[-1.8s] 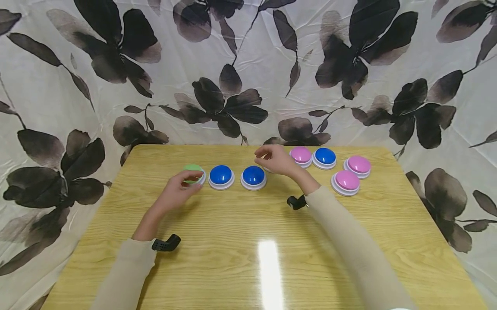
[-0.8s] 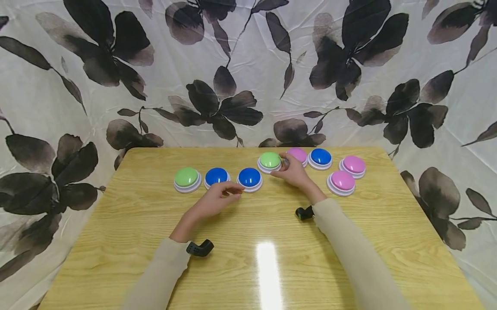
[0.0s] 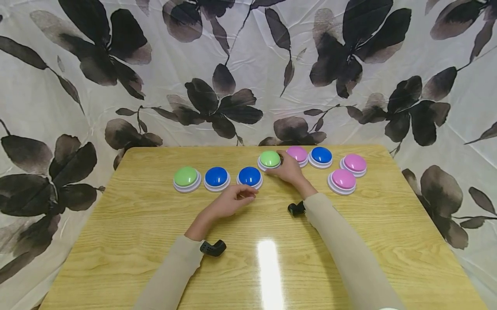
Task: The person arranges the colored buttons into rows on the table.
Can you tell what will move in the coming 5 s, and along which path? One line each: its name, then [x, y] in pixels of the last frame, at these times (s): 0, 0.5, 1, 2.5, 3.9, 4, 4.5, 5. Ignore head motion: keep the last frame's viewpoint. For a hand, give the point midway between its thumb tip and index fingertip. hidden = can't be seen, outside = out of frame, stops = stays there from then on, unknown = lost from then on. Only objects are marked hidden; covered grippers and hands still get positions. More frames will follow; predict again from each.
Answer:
green button with white base: [269, 160] [269, 161] [269, 162] [279, 187] [238, 213] [234, 213] [210, 207] [189, 199]
left hand: [248, 195] [252, 199] [260, 203] [258, 193] [227, 213] [223, 212] [202, 207] [181, 199]
right hand: [264, 161] [262, 162] [262, 162] [271, 188] [231, 214] [228, 213] [205, 207] [187, 198]

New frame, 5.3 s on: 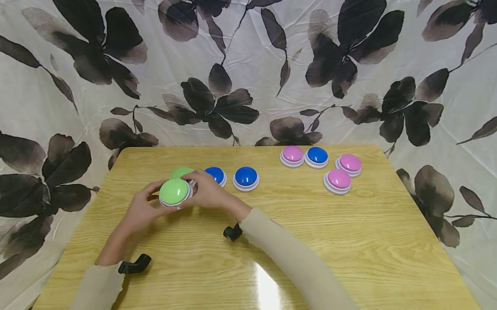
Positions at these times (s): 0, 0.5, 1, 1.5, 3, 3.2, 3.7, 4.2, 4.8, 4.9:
green button with white base: [175, 192] [163, 182] [156, 176] [151, 173] [152, 179] stops
left hand: [167, 193] [155, 182] [149, 177] [144, 174] [146, 179] stops
right hand: [174, 192] [163, 182] [157, 175] [153, 173] [154, 177] [154, 177] [154, 178] [155, 178] [169, 163] [175, 160]

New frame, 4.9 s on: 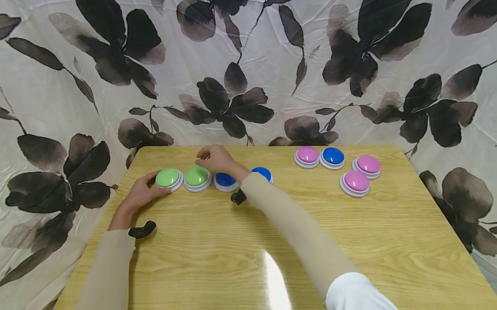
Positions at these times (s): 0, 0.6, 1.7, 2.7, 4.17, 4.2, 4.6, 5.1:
pink button with white base: [308, 156] [308, 156] [308, 156] [307, 156] [307, 158] [307, 158] [305, 165] [304, 175]
left hand: [161, 179] [157, 174] [206, 183] [249, 199] [266, 195] [267, 195] [274, 190] [282, 185]
right hand: [190, 160] [237, 155] [304, 154] [301, 154] [299, 157] [299, 157] [297, 164] [296, 174]

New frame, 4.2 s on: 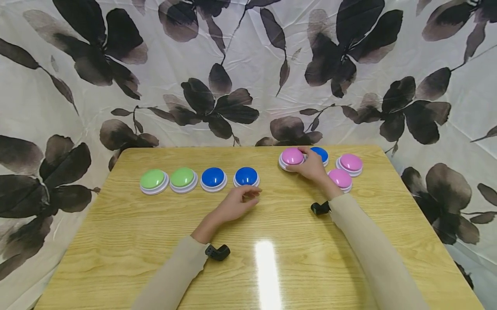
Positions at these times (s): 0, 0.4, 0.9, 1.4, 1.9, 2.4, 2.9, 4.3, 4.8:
pink button with white base: [292, 158] [290, 164] [289, 174] [289, 185] [287, 192] [276, 200] [264, 207] [247, 207] [245, 207]
left hand: [253, 194] [260, 189] [268, 184] [272, 185] [273, 191] [265, 198] [254, 207] [238, 208] [236, 207]
right hand: [284, 157] [283, 163] [281, 173] [280, 184] [279, 191] [268, 199] [259, 207] [242, 208] [240, 208]

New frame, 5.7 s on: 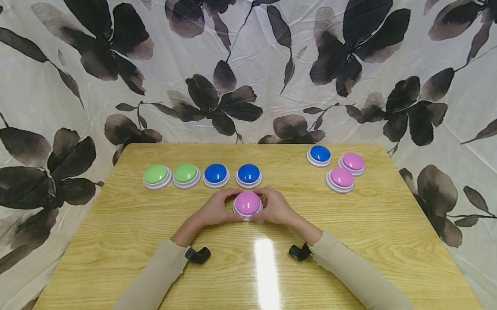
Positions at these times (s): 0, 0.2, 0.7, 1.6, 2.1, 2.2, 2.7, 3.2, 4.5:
left hand: [239, 204] [240, 205] [239, 205] [239, 205] [237, 195] [238, 193] [260, 189] [281, 190] [307, 197]
right hand: [242, 205] [243, 205] [243, 206] [244, 205] [275, 188] [283, 184] [316, 175] [331, 173] [332, 180]

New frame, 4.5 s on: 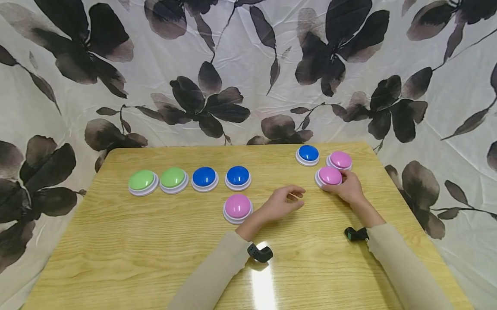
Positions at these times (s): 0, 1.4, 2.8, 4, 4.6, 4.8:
pink button with white base: [329, 177] [318, 182] [285, 202] [226, 206] [206, 206] [204, 206]
left hand: [296, 197] [298, 185] [273, 200] [217, 205] [199, 206] [197, 205]
right hand: [321, 179] [310, 182] [280, 202] [223, 206] [206, 206] [204, 205]

